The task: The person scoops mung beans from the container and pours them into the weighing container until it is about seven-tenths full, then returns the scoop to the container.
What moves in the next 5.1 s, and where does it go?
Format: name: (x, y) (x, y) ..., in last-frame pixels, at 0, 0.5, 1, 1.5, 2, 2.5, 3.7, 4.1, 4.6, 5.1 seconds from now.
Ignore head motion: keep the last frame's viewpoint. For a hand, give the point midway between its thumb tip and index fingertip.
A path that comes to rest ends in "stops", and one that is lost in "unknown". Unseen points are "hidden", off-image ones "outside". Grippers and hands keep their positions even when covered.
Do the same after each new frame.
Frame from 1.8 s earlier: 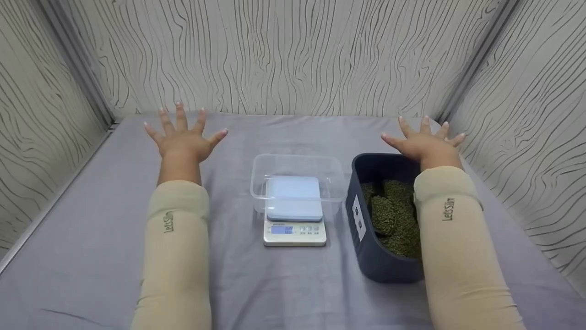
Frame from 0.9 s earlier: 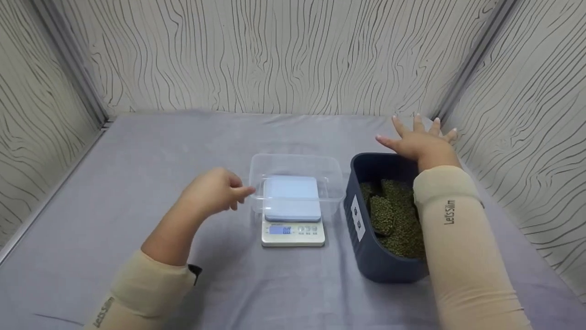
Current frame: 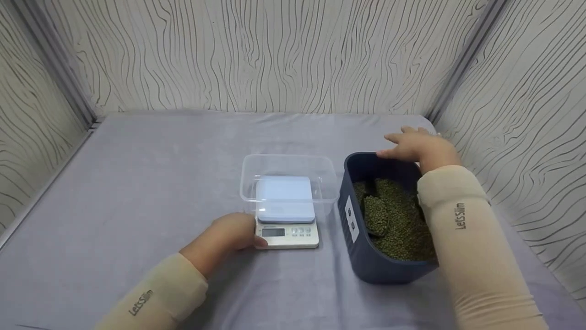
black plastic scoop: (375, 210) (375, 210) (375, 213) (376, 207) (386, 186) (386, 187) (387, 196) (389, 205) (388, 216) (390, 217)
right hand: (386, 151) (379, 175) (380, 205) (384, 198) (395, 173) (390, 174) (389, 196) (388, 208) (395, 206) (401, 198)

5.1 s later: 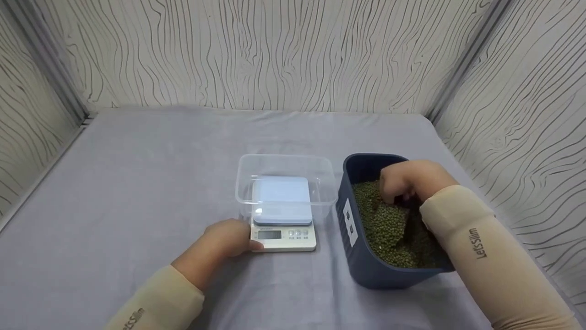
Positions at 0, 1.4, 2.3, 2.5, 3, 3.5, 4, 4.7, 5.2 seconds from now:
black plastic scoop: (390, 221) (405, 186) (400, 174) (393, 169) (347, 161) (323, 168) (319, 167) (314, 168) (334, 161)
right hand: (401, 202) (427, 180) (422, 178) (417, 173) (369, 163) (353, 163) (341, 156) (334, 159) (360, 158)

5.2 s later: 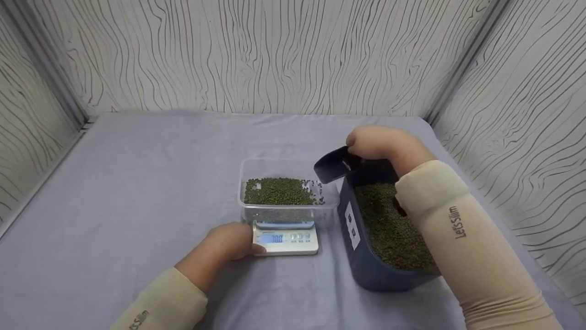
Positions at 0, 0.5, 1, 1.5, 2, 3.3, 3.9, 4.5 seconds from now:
black plastic scoop: (336, 164) (359, 179) (380, 193) (377, 203) (377, 204) (379, 224) (379, 221) (385, 206)

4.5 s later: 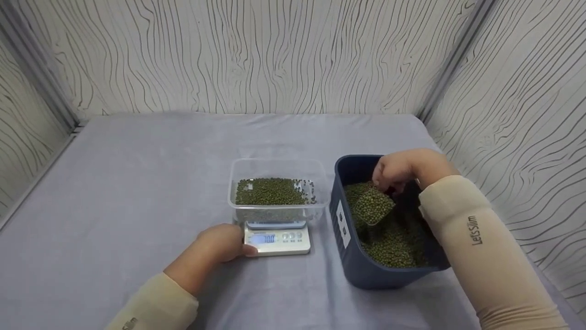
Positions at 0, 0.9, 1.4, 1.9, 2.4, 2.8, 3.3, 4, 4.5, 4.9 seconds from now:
black plastic scoop: (375, 204) (387, 176) (386, 177) (374, 166) (338, 162) (326, 161) (320, 165) (313, 168) (307, 171) (317, 169)
right hand: (395, 193) (413, 173) (410, 175) (398, 166) (362, 162) (350, 159) (344, 154) (326, 164) (327, 162) (340, 163)

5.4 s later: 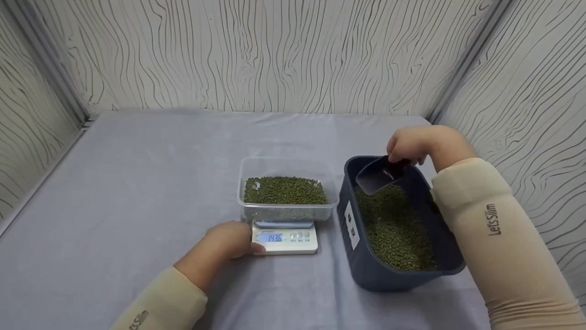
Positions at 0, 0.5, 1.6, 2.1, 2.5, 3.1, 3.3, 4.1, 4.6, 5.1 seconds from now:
black plastic scoop: (379, 174) (397, 190) (389, 205) (386, 211) (384, 215) (380, 223) (379, 224) (381, 221) (382, 215) (386, 203)
right hand: (402, 168) (407, 174) (393, 208) unknown

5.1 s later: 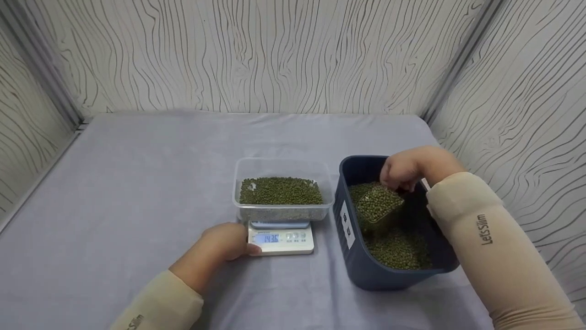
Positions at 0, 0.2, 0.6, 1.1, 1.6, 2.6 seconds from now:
black plastic scoop: (381, 202) (382, 199) (389, 185) (394, 178) (395, 180) hidden
right hand: (404, 192) (406, 189) (417, 176) (425, 176) (423, 184) unknown

